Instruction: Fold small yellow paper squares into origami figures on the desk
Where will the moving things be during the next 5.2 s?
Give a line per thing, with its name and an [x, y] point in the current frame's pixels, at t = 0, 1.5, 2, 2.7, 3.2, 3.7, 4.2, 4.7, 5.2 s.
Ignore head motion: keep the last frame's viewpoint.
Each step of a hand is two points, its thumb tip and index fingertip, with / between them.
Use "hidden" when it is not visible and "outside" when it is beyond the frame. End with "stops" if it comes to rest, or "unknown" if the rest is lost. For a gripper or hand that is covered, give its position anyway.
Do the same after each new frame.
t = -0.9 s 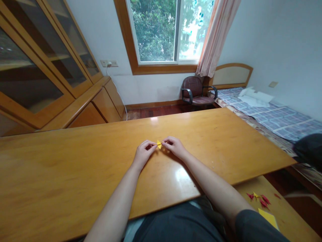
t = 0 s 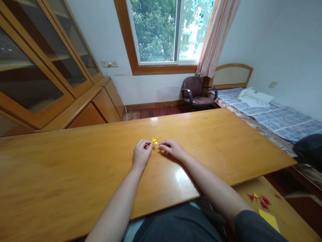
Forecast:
yellow origami crane: [155, 142] [160, 146] stops
left hand: [152, 144]/[152, 145] [157, 148]/[157, 151] [158, 148]/[158, 148] [155, 146]/[155, 147] [156, 146]/[156, 147] stops

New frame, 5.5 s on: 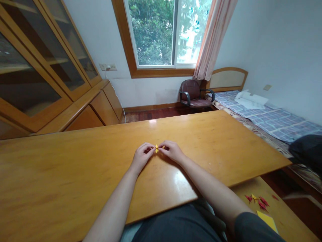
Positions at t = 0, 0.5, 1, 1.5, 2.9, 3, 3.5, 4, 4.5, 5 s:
yellow origami crane: [156, 149] [161, 143] [181, 136] [208, 133] [212, 134] stops
left hand: [155, 149]/[155, 150] [154, 148]/[154, 146] [154, 148]/[155, 148] [155, 148]/[156, 150] [155, 149]/[156, 151] [155, 148]/[156, 151] [154, 147]/[155, 150] [155, 151]/[155, 136] [157, 171]/[157, 150] unknown
right hand: [159, 149]/[158, 149] [164, 143]/[163, 144] [184, 134]/[184, 135] [211, 131]/[210, 133] [216, 135]/[216, 135] [216, 135]/[216, 134] [217, 132]/[217, 131] [185, 144]/[182, 133] [163, 171]/[159, 148] [161, 170]/[158, 150]

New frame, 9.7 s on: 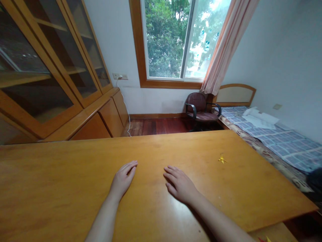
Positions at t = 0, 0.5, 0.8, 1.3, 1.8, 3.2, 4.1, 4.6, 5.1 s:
yellow origami crane: [221, 159] [221, 159] [221, 159] [221, 159] [221, 159] hidden outside outside outside
left hand: [135, 168]/[138, 166] [136, 172]/[140, 168] [136, 171]/[140, 168] [140, 189]/[142, 175] [146, 182]/[146, 170] [143, 181]/[144, 171] stops
right hand: [168, 185]/[163, 176] [169, 180]/[164, 174] [169, 179]/[165, 173] [173, 184]/[167, 178] [174, 188]/[168, 181] [220, 164]/[219, 163] outside unknown

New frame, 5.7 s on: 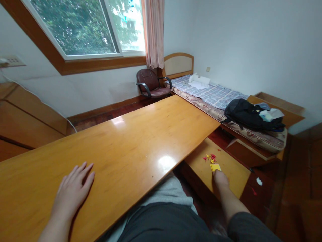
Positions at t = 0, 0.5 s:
yellow paper square: [216, 167] [225, 163]
right hand: [213, 170]/[214, 174] [228, 167]/[225, 169]

